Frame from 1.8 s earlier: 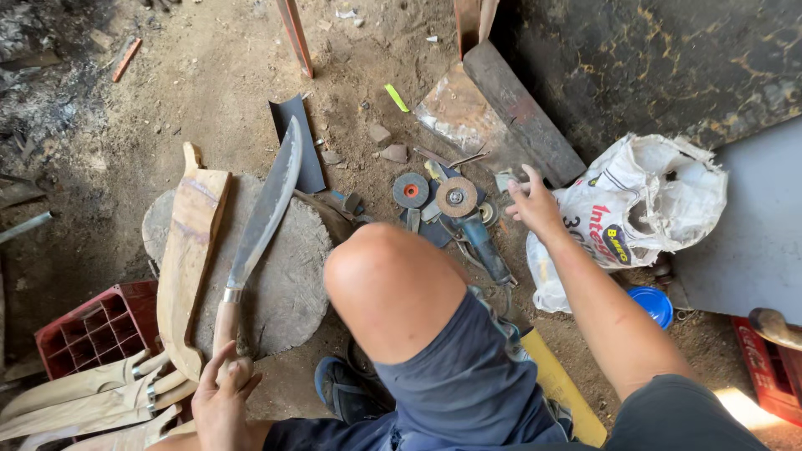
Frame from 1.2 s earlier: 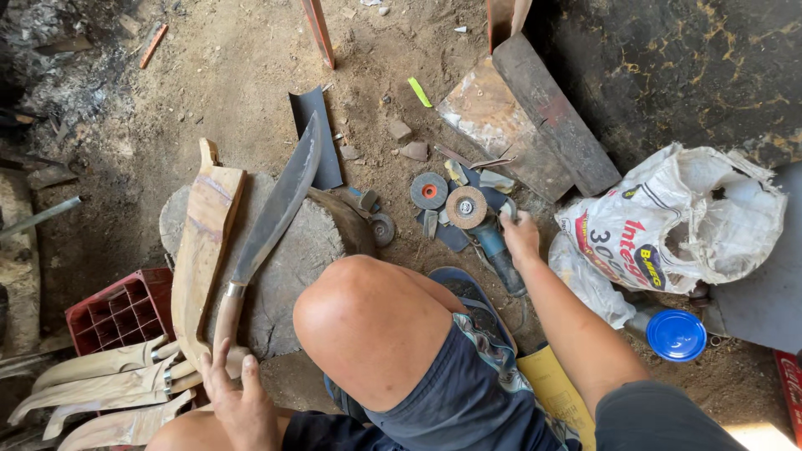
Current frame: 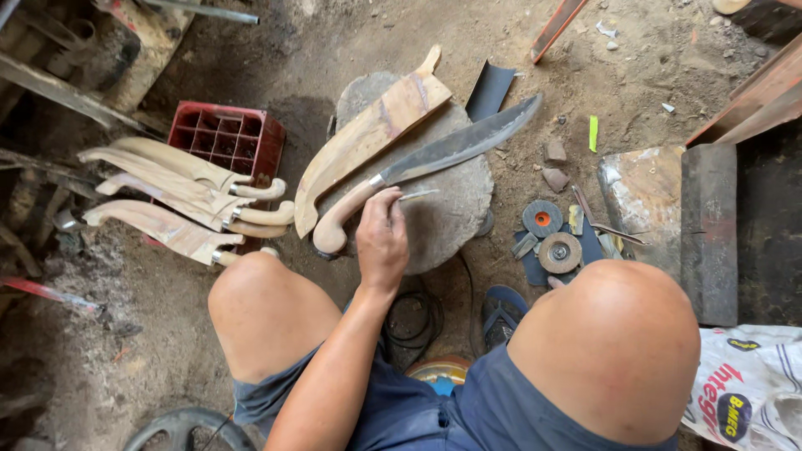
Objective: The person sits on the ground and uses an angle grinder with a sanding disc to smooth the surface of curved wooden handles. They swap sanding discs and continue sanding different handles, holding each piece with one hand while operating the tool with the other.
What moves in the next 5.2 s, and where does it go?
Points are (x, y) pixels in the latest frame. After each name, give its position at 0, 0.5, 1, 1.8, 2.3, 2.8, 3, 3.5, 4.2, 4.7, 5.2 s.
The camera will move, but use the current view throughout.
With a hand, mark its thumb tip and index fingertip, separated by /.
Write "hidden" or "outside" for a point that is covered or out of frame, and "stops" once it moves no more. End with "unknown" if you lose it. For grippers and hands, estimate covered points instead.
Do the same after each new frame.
blue angle grinder: (563, 276) (692, 183) (764, 194) (691, 216) (655, 155) (613, 148) (602, 141) (628, 136) (645, 142) (627, 147) (620, 156)
gray abrasive disc with pale center: (417, 194) (479, 160) stops
brown flap sanding disc: (560, 253) (723, 163) outside outside (687, 42) (603, 74) (566, 115) (609, 72) (635, 76) (620, 78) (604, 94)
left hand: (395, 200)/(394, 186) (509, 207)/(500, 182) (566, 175)/(553, 143) (632, 281)/(619, 224) (586, 176)/(607, 213) (590, 46)/(606, 43) (548, 76)/(573, 98) (559, 46)/(574, 74) (610, 55)/(614, 80) (581, 72)/(597, 60) (573, 80)/(594, 78)
right hand: (647, 88)/(642, 42) (785, 6)/outside outside (709, 156)/outside (764, 71)/(675, 73) (650, 88)/(599, 102) (621, 121)/(590, 122) (676, 77)/(614, 90) (695, 73)/(635, 88) (678, 80)/(619, 90) (668, 90)/(607, 104)

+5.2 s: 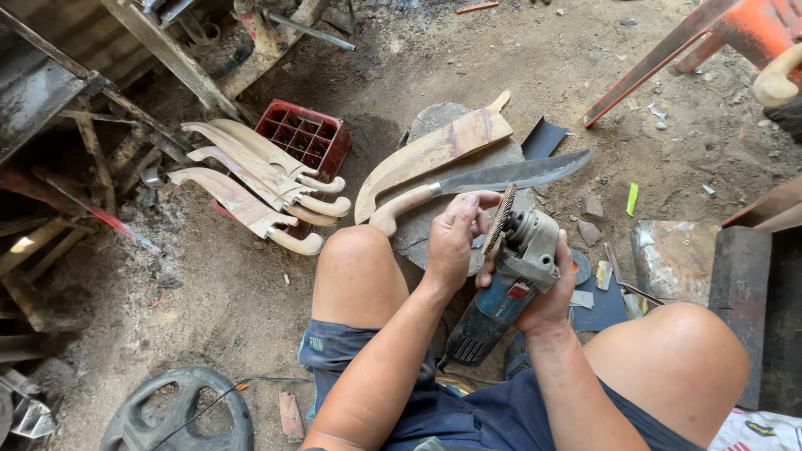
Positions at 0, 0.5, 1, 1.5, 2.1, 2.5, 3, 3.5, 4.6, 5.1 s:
blue angle grinder: (509, 288) (508, 296) (502, 305) (528, 301) (534, 287) (522, 299) (515, 325) (485, 362) (511, 350) (508, 354)
gray abrasive disc with pale center: (440, 234) (440, 234) (440, 234) (440, 234) (440, 234) (480, 237) (472, 236) (505, 275) (520, 272) (524, 275)
brown flap sanding disc: (499, 219) (493, 229) (478, 236) (459, 245) (439, 255) (427, 261) stops
left hand: (472, 198)/(499, 200) (480, 220)/(485, 230) (474, 220)/(491, 220) (431, 207)/(423, 204) (455, 218)/(448, 199) (478, 245)/(471, 242) (472, 244)/(462, 241) (489, 280)/(493, 291) (478, 253)/(490, 241) (520, 291)/(532, 275)
right hand: (568, 232)/(503, 230) (560, 244)/(502, 245) (553, 253)/(503, 249) (590, 260)/(531, 263) (586, 248)/(544, 241) (565, 262)/(536, 251) (557, 289)/(526, 271) (526, 337)/(478, 312) (550, 312)/(506, 315) (548, 313)/(500, 302)

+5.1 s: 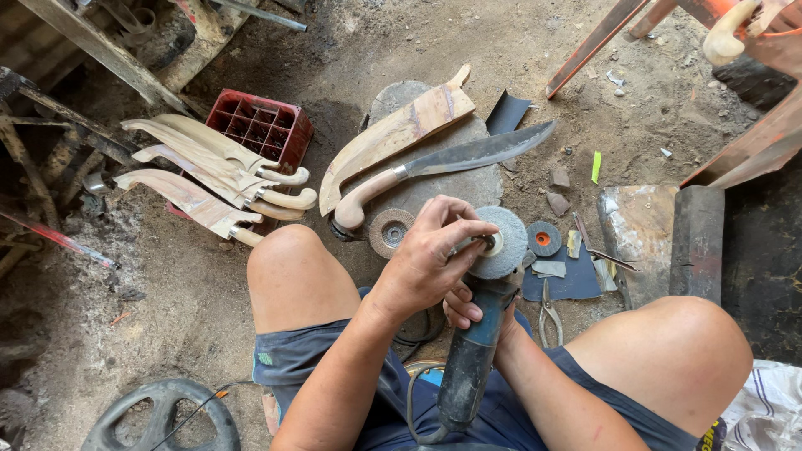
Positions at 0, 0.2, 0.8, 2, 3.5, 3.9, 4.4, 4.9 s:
blue angle grinder: (476, 328) (476, 323) (456, 307) (400, 315) (447, 315) (454, 312) (455, 304) (452, 289)
gray abrasive disc with pale center: (494, 242) (493, 236) (468, 222) (402, 230) (450, 231) (457, 231) (443, 225) (425, 221)
small metal lock nut: (489, 242) (488, 234) (466, 221) (394, 228) (446, 231) (452, 230) (440, 226) hidden
left hand: (481, 249)/(493, 227) (482, 239)/(486, 223) (452, 230)/(469, 217) (391, 239)/(393, 223) (424, 253)/(448, 225) (424, 244)/(453, 219) (414, 209)/(416, 169) (416, 240)/(428, 182)
right hand: (518, 276)/(462, 269) (519, 262)/(463, 273) (489, 249)/(447, 272) (440, 274)/(388, 265) (489, 284)/(436, 270) (493, 281)/(440, 271) (477, 234)/(435, 248) (480, 227)/(434, 235)

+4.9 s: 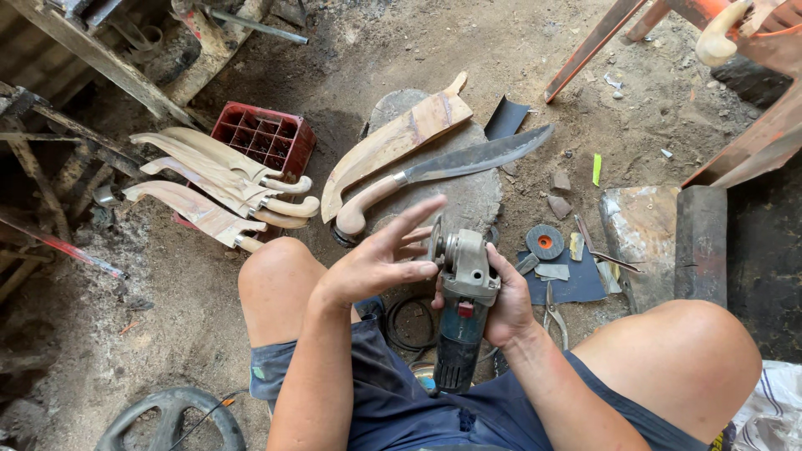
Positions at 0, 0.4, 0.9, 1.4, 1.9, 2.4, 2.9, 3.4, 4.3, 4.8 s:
curved knife with wooden handle: (436, 169) (436, 169) (436, 169) (436, 169) (493, 181) (540, 184) (540, 181) (541, 184) (548, 194) (562, 206)
blue angle grinder: (464, 308) (467, 305) (490, 281) (553, 265) (638, 213) (573, 215) (538, 225) (527, 227) (531, 229) (536, 239)
gray abrasive disc with pale center: (436, 241) (439, 232) (472, 206) (552, 190) (601, 142) (545, 185) (517, 197) (509, 200) (514, 205) (522, 213)
left hand: (427, 261)/(438, 201) (454, 236)/(455, 203) (483, 252)/(463, 221) (560, 332)/(540, 295) (437, 206)/(416, 185) (459, 246)/(445, 225) (474, 241)/(469, 223) (477, 244)/(469, 224) (476, 254)/(463, 220) (477, 265)/(469, 237)
right hand: (492, 244)/(445, 252) (493, 234)/(447, 249) (497, 247)/(500, 226) (578, 229)/(550, 230) (616, 201)/(664, 150) (546, 241)/(595, 185) (519, 253)/(559, 195) (510, 254)/(549, 198) (514, 261)/(553, 205) (519, 270)/(562, 211)

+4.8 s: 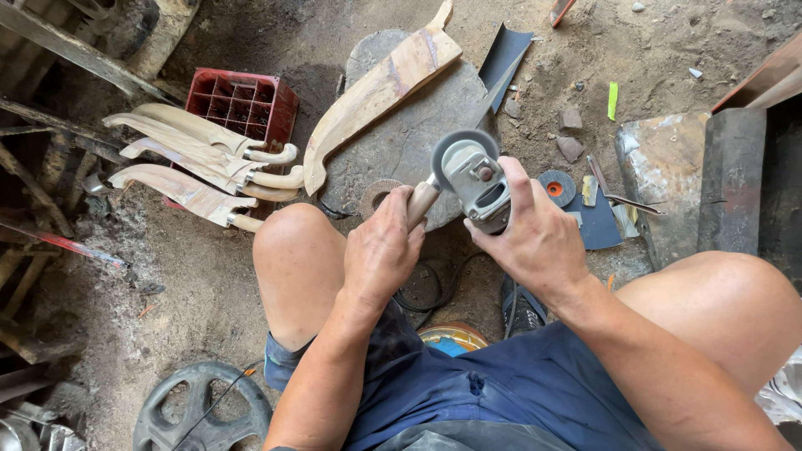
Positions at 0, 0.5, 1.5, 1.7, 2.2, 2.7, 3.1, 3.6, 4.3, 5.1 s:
curved knife with wooden handle: (451, 157) (454, 164) (458, 152) (459, 146) (461, 157) (456, 158) (455, 155) (456, 158) (449, 164) (443, 140)
blue angle grinder: (481, 190) (485, 199) (491, 189) (493, 187) (481, 190) (479, 193) (483, 192) (484, 189) (473, 201) (511, 178)
gray abrasive disc with pale center: (464, 162) (468, 169) (475, 161) (476, 157) (464, 164) (462, 168) (466, 166) (470, 165) (458, 178) (486, 148)
left hand: (424, 224)/(412, 194) (422, 229)/(418, 191) (427, 223)/(417, 189) (429, 222)/(416, 188) (427, 225)/(422, 192) (425, 225)/(420, 193) (423, 225)/(415, 195) (422, 225)/(408, 206) (420, 229)/(409, 206) (417, 207)/(413, 193)
right hand: (468, 226)/(507, 156) (474, 235)/(510, 165) (478, 224)/(516, 153) (479, 222)/(520, 152) (469, 227)/(510, 154) (469, 229)/(506, 157) (469, 230)/(508, 157) (471, 226)/(509, 156) (464, 236)/(498, 165) (486, 212)/(536, 141)

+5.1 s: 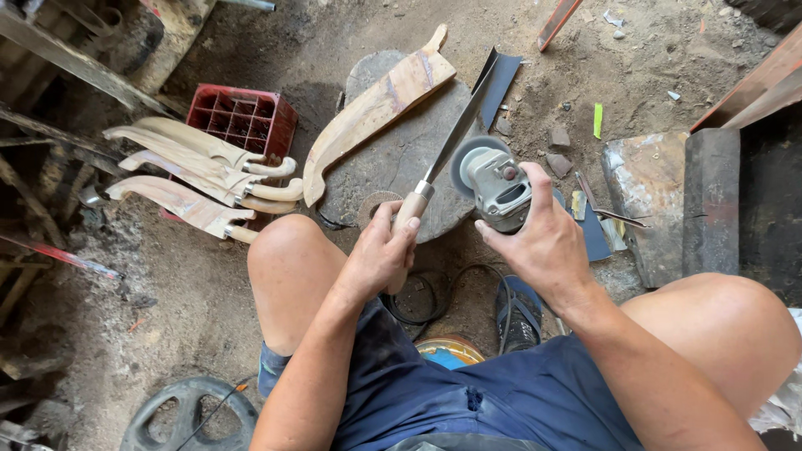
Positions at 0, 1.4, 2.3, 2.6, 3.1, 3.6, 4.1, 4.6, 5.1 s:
curved knife with wooden handle: (441, 159) (449, 161) (438, 159) (435, 161) (434, 163) (441, 164) (437, 170) (433, 171) (431, 172)
blue angle grinder: (503, 194) (469, 195) (460, 190) (455, 188) (457, 194) (463, 187) (459, 192) (452, 194) (468, 190)
gray abrasive disc with pale center: (480, 167) (453, 169) (445, 165) (441, 164) (443, 170) (450, 163) (446, 170) (441, 171) (454, 165)
left hand: (415, 222)/(411, 209) (425, 220)/(420, 212) (403, 211)/(411, 213) (397, 208)/(407, 215) (398, 211)/(405, 218) (402, 213)/(411, 223) (388, 208)/(409, 209) stops
right hand: (480, 226)/(525, 161) (455, 228)/(495, 159) (451, 223)/(486, 155) (445, 223)/(479, 155) (446, 228)/(481, 161) (451, 222)/(486, 154) (447, 231)/(480, 161) (446, 233)/(477, 163) (457, 225)/(493, 158)

